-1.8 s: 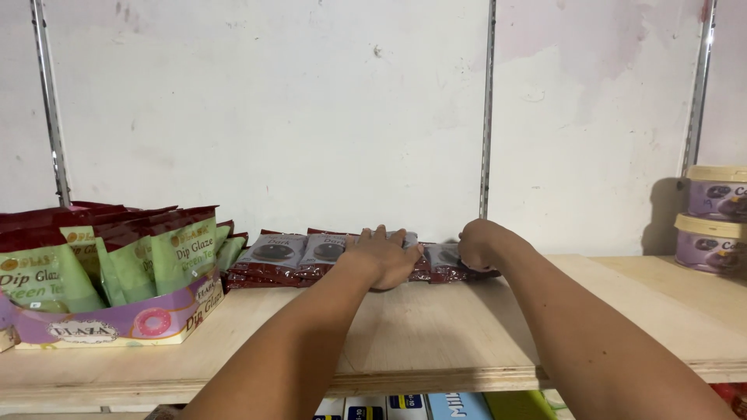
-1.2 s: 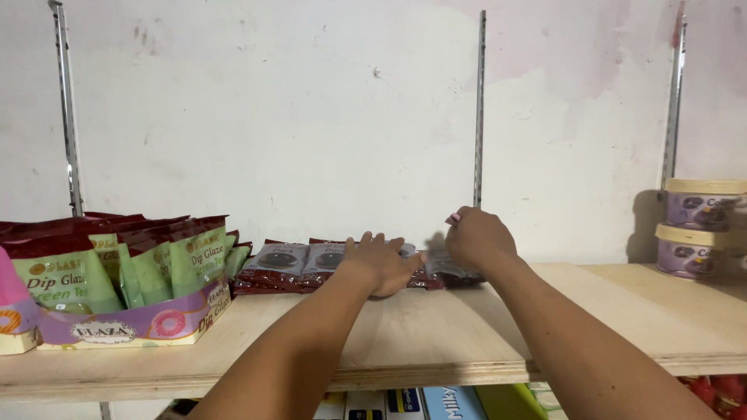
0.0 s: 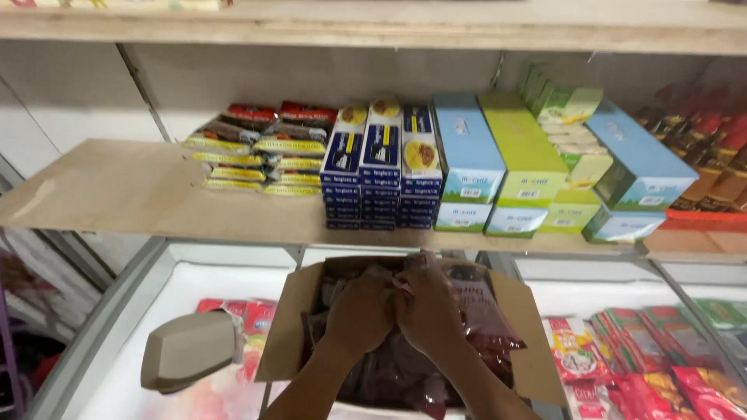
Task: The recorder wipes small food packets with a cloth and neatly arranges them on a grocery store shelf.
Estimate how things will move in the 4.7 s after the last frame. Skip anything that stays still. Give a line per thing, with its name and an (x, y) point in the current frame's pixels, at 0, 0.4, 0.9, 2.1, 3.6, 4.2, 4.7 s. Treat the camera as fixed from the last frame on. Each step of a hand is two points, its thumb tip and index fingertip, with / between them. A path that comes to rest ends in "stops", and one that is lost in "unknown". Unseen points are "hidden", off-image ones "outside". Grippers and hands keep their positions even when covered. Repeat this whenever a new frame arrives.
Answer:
pink cloth: (402, 283) (389, 322) (404, 362) (401, 298) (439, 363) (445, 271) (375, 307)
dark dip glaze packet: hidden (366, 321) (376, 321) (389, 335) (419, 312) (360, 333) (354, 324)
left hand: (395, 295)/(396, 293) (347, 293)/(342, 295) (379, 344)/(384, 343) (356, 300)/(385, 289) (382, 295)/(402, 293) (350, 303)/(391, 287) (345, 294)/(379, 277)
right hand: (401, 292)/(400, 275) (387, 307)/(390, 322) (399, 288)/(391, 291) (402, 301)/(389, 280) (444, 277)/(417, 282) (423, 274)/(422, 257) (403, 322)/(380, 299)

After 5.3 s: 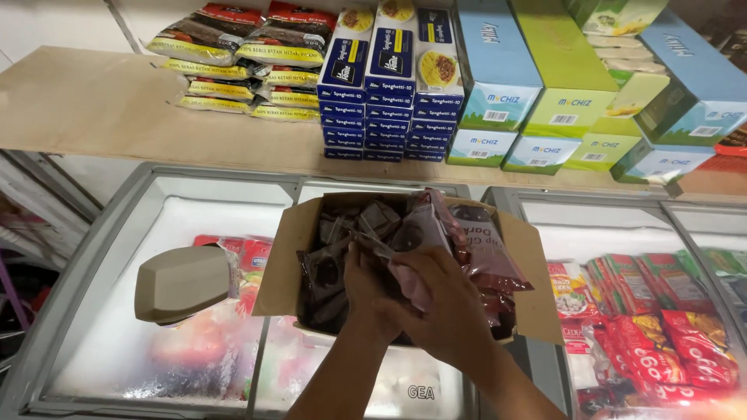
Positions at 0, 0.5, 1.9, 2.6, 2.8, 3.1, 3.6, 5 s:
pink cloth: (411, 280) (455, 234) (517, 242) outside outside outside outside outside
dark dip glaze packet: (379, 266) (417, 273) (453, 216) outside outside outside outside outside
left hand: (354, 241)/(391, 226) (387, 242)/(415, 234) (469, 214)/(473, 204) outside outside outside outside outside
right hand: (392, 301)/(404, 259) (439, 245)/(439, 237) (507, 182)/(502, 198) outside outside outside outside outside

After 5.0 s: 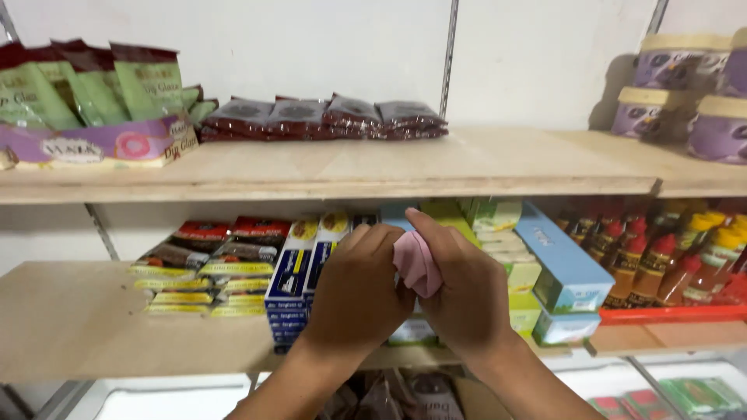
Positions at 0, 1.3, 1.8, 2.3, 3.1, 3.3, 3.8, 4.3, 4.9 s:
pink cloth: (416, 262) outside outside outside outside outside outside outside outside
left hand: (410, 276)/(406, 254) outside outside outside outside outside outside outside outside
right hand: (416, 266)/(414, 214) outside outside outside outside outside/(320, 405) outside outside outside

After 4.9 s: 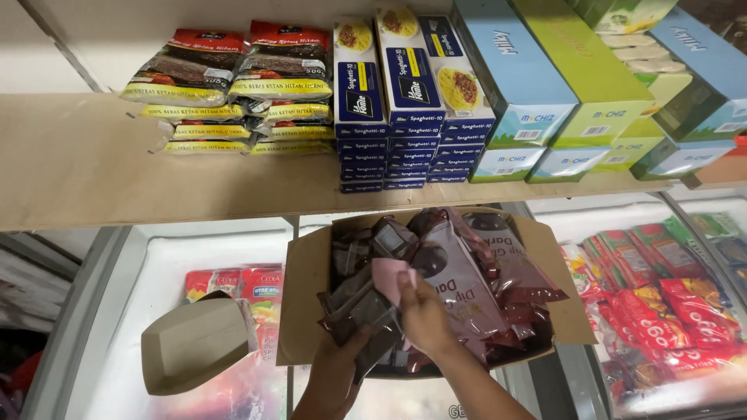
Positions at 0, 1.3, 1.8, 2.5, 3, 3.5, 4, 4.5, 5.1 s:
pink cloth: (392, 280) (357, 311) (393, 322) (469, 252) (495, 95) outside outside outside outside
dark dip glaze packet: (364, 321) (348, 305) (361, 310) (422, 175) outside outside outside outside outside
left hand: (365, 326)/(362, 298) (326, 283)/(376, 270) (323, 282)/(375, 273) (387, 225)/(384, 187) outside outside outside outside outside
right hand: (402, 280)/(399, 264) (376, 325)/(354, 314) (392, 314)/(377, 312) (465, 126)/(431, 157) outside outside outside outside outside

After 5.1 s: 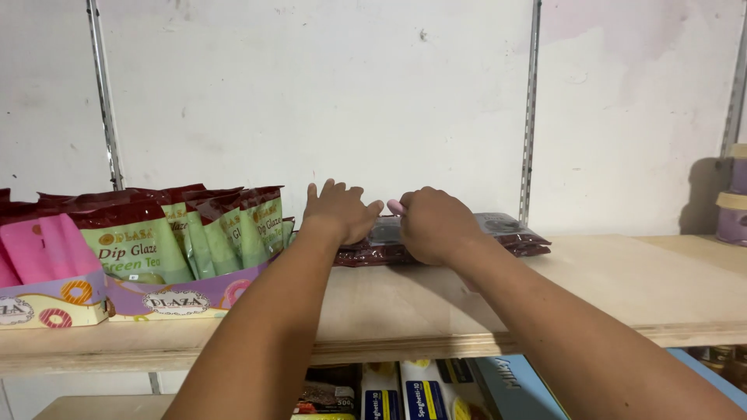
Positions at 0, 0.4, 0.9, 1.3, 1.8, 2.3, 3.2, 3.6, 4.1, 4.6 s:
pink cloth: (396, 208) (413, 298) outside outside outside outside outside outside outside outside
dark dip glaze packet: (356, 233) (326, 229) stops
left hand: (378, 206)/(358, 196) (390, 309)/(395, 283) outside outside outside outside outside outside outside outside
right hand: (399, 212)/(409, 225) (402, 309)/(401, 284) outside outside outside outside outside outside outside outside

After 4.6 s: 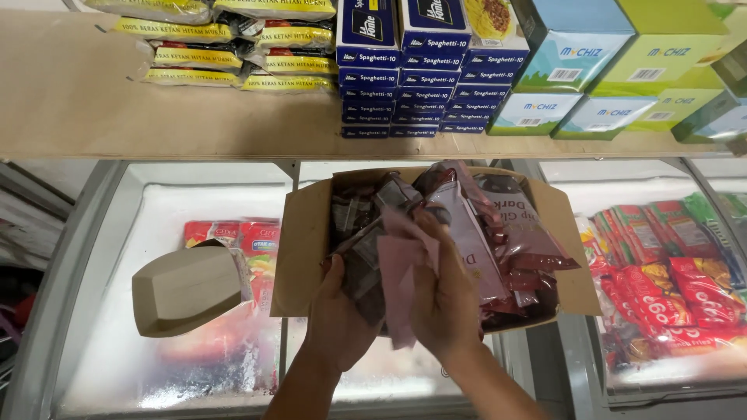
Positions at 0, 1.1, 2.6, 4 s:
pink cloth: (403, 274) (448, 330) (585, 214) outside
dark dip glaze packet: (365, 271) (403, 277) (442, 116) outside
left hand: (337, 252)/(370, 237) (380, 284)/(395, 282) (452, 90)/(458, 81) outside
right hand: (416, 260)/(402, 233) (417, 247)/(410, 247) (534, 165)/(512, 142) outside

